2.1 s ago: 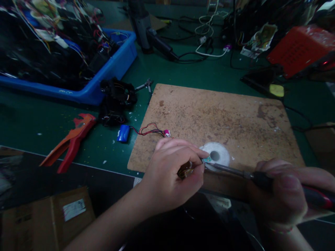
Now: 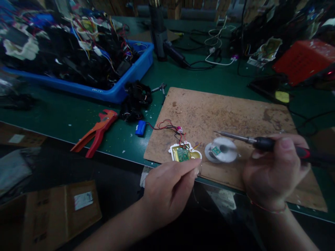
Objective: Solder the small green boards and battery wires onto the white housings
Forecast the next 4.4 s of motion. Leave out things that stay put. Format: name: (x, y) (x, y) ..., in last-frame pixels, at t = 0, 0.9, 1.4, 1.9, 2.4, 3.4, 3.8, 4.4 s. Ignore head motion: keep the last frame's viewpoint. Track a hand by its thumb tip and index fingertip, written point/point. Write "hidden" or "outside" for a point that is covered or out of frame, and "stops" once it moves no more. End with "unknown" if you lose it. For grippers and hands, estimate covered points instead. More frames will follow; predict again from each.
black and red soldering iron: (265, 144) (252, 147) (247, 148) (247, 148) (247, 148) (247, 148) (249, 149) (246, 149)
left hand: (194, 173)/(202, 165) (194, 159)/(191, 172) (199, 157)/(193, 168) (199, 158)/(194, 168) (198, 158)/(194, 168) (198, 157)/(194, 167) (196, 160)/(191, 170) (195, 156)/(190, 168)
right hand: (283, 142)/(272, 143) (264, 142)/(257, 145) (258, 145)/(253, 146) (258, 145)/(252, 147) (258, 144)/(253, 147) (261, 145)/(253, 146) (258, 148)/(252, 149) (257, 148)/(250, 148)

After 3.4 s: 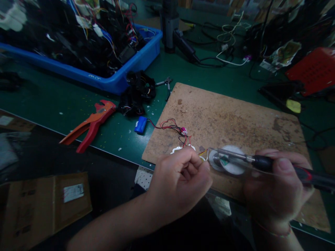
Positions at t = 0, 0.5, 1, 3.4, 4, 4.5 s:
black and red soldering iron: (264, 163) (265, 164) (262, 163) (272, 163) (271, 164) (268, 166)
white housing with circuit board and wires: (187, 155) (187, 155) (187, 155) (187, 155) (188, 165) (188, 166)
left hand: (206, 167)/(201, 179) (203, 170)/(198, 182) (202, 166)/(197, 180) (220, 191)/(194, 153) (198, 157)/(201, 159) (199, 158)/(203, 164)
right hand: (283, 162)/(270, 161) (278, 165)/(270, 165) (278, 165)/(267, 163) (288, 163)/(275, 163) (293, 164)/(276, 165) unknown

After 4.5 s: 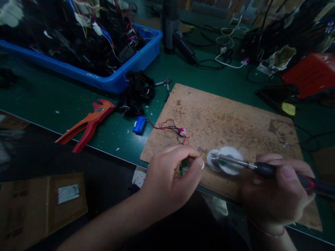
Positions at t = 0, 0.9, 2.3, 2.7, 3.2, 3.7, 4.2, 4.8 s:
black and red soldering iron: (264, 166) (259, 170) (326, 155) (311, 154) (292, 153) (309, 159) (304, 162) (300, 163)
left hand: (197, 159)/(201, 164) (198, 160)/(203, 168) (198, 160)/(200, 170) (198, 161)/(202, 168) (196, 163)/(199, 166) (181, 157)/(187, 153) (193, 156)/(196, 160) (192, 152)/(193, 155)

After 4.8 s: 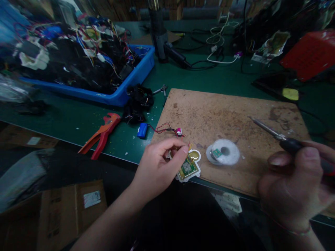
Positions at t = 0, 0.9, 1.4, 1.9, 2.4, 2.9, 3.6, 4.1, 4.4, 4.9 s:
black and red soldering iron: (292, 146) (290, 146) (243, 153) (239, 156) (238, 159) (253, 158) (278, 143) (280, 146) (281, 154) (283, 166)
white housing with circuit board and wires: (187, 165) (190, 164) (185, 162) (189, 163) (190, 164) (191, 165) (191, 167) (193, 164) (196, 159) (200, 167)
left hand: (186, 148)/(189, 151) (190, 150)/(193, 153) (205, 161)/(205, 169) (210, 164)/(207, 176) (211, 163)/(208, 175) (211, 164)/(209, 176) (209, 162)/(208, 171) (209, 164)/(208, 172) (212, 162)/(214, 166) (214, 161)/(215, 165)
right hand: (304, 153)/(306, 147) (299, 152)/(301, 147) (228, 166)/(244, 151) (222, 171)/(243, 152) (221, 172)/(244, 155) (226, 166)/(257, 152) (247, 156)/(292, 137) (285, 157)/(290, 138) unknown

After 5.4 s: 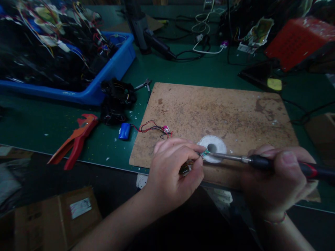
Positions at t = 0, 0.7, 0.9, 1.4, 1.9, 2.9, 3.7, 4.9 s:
black and red soldering iron: (261, 162) (259, 163) (259, 163) (268, 164) (271, 140) (231, 128) (229, 131) (228, 131)
white housing with circuit board and wires: (185, 167) (186, 168) (185, 168) (185, 168) (185, 168) (171, 161) (175, 163) (181, 161)
left hand: (198, 160)/(200, 165) (198, 159)/(200, 165) (198, 160)/(200, 166) (198, 160)/(199, 165) (198, 159)/(199, 165) (176, 163)/(171, 146) (166, 160)/(168, 162) (195, 158)/(195, 162)
right hand: (278, 156)/(269, 165) (273, 157)/(266, 165) (275, 157)/(269, 166) (286, 158)/(273, 167) (251, 148)/(270, 132) (205, 155)/(232, 121) (205, 154)/(230, 122) (205, 154)/(229, 123)

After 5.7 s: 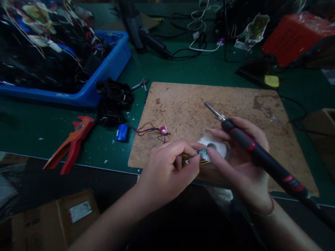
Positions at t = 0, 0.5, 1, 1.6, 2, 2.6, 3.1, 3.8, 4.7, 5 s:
black and red soldering iron: (231, 128) hidden hidden (261, 160) (257, 159) stops

